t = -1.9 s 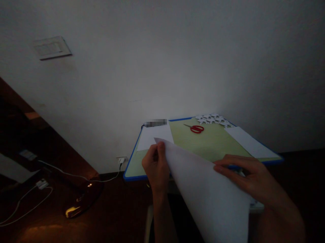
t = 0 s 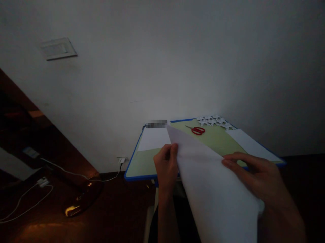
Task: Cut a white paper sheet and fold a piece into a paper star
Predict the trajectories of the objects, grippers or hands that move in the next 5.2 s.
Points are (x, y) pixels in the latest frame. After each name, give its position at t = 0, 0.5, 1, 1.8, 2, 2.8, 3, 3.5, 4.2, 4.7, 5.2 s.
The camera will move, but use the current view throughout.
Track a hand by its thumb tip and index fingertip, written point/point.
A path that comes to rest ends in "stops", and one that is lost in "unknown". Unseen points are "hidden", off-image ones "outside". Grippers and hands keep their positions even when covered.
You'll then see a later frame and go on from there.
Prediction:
folded white paper sheet: (213, 184) (211, 181) (210, 179) (208, 175) (207, 175) (207, 169) (205, 170) (204, 169) (199, 163) (197, 156) (198, 157)
left hand: (177, 143)/(179, 153) (180, 146)/(181, 154) (180, 145)/(181, 155) (183, 148)/(184, 155) (182, 147)/(183, 154) (188, 153)/(186, 159) (187, 152)/(184, 159) (185, 151)/(183, 161) (183, 150)/(180, 157) (179, 153)/(178, 155) (181, 155)/(178, 158)
right hand: (224, 161)/(223, 161) (224, 158)/(223, 158) (222, 157)/(221, 158) (224, 154)/(224, 154) (223, 154)/(223, 153) (226, 151)/(227, 150) (225, 151)/(226, 150) (226, 150)/(227, 149) (217, 146)/(218, 146) (214, 145)/(214, 145) (215, 144)/(215, 144)

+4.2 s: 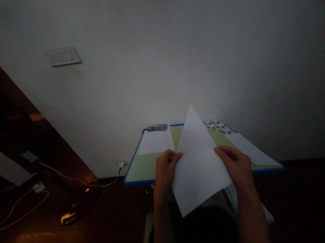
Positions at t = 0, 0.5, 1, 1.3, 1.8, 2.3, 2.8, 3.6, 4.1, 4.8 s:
folded white paper sheet: (198, 165) (195, 158) (197, 159) (200, 153) (198, 153) (199, 155) (199, 154) (196, 159) (191, 165) (192, 168)
left hand: (182, 153)/(179, 160) (178, 155)/(177, 157) (180, 157)/(177, 161) (177, 160)/(175, 161) (174, 155)/(168, 165) (172, 162)/(169, 169) (166, 152)/(163, 165) (177, 153)/(174, 161) (174, 151)/(174, 158) (173, 150)/(173, 156)
right hand: (215, 149)/(215, 149) (212, 147)/(212, 148) (213, 147)/(213, 147) (216, 146)/(216, 146) (216, 145)/(217, 145) (217, 146)/(218, 146) (219, 144)/(219, 145) (214, 147)/(214, 147) (209, 150)/(208, 150) (207, 153)/(206, 153)

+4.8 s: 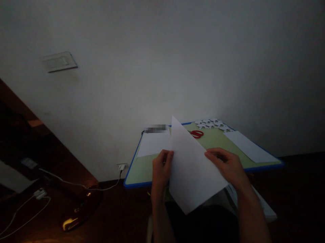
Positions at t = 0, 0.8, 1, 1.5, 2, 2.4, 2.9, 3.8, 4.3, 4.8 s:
folded white paper sheet: (192, 169) (193, 178) (191, 179) (192, 179) (191, 185) (193, 186) (192, 190) (191, 189) (198, 157) (198, 165)
left hand: (172, 152)/(173, 158) (169, 149)/(169, 153) (168, 149)/(169, 154) (166, 148)/(166, 160) (164, 148)/(162, 151) (162, 149)/(161, 153) (158, 149)/(158, 151) (153, 147)/(152, 149) (177, 156)/(173, 149) (169, 156)/(173, 155)
right hand: (206, 154)/(205, 153) (203, 158)/(202, 158) (201, 160)/(200, 161) (202, 162)/(201, 163) (201, 167)/(201, 169) (201, 168)/(202, 171) (201, 170)/(201, 174) (201, 174)/(204, 180) (215, 150)/(216, 151) (218, 148)/(217, 144)

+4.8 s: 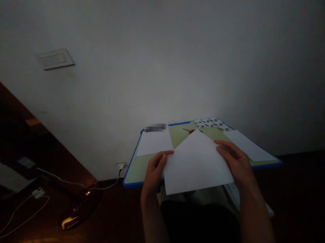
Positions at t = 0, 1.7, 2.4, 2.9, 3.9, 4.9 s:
folded white paper sheet: (197, 164) (196, 167) (204, 176) (199, 184) (195, 182) (223, 151)
left hand: (167, 155)/(171, 154) (181, 159)/(183, 166) (196, 158)/(197, 163) (192, 166)/(194, 174) (183, 171)/(187, 177) (151, 187)/(155, 191)
right hand: (217, 147)/(216, 143) (252, 141)/(252, 120) (195, 155)/(196, 155) (203, 153)/(207, 156) (193, 162)/(198, 164) unknown

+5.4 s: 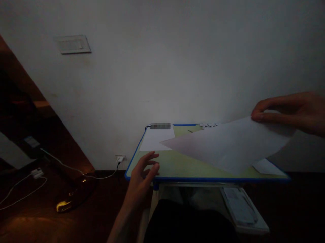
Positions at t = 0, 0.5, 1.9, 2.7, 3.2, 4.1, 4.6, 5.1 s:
folded white paper sheet: (235, 145) (236, 157) hidden (178, 177) (179, 178) (182, 180) stops
red-handled scissors: (200, 135) (200, 135) (219, 186) (207, 232) (207, 236) (207, 234) (204, 230) (203, 227)
left hand: (158, 162)/(156, 154) (181, 157)/(181, 152) unknown

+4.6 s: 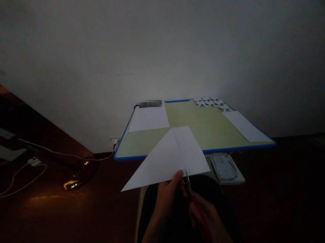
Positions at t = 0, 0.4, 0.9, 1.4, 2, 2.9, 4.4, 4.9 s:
right hand: (191, 202)/(179, 195) (187, 196)/(179, 200) (187, 196)/(179, 198) (189, 196)/(179, 196) (188, 197)/(178, 200) (185, 198)/(177, 193) (193, 213)/(185, 198) (196, 205)/(184, 189)

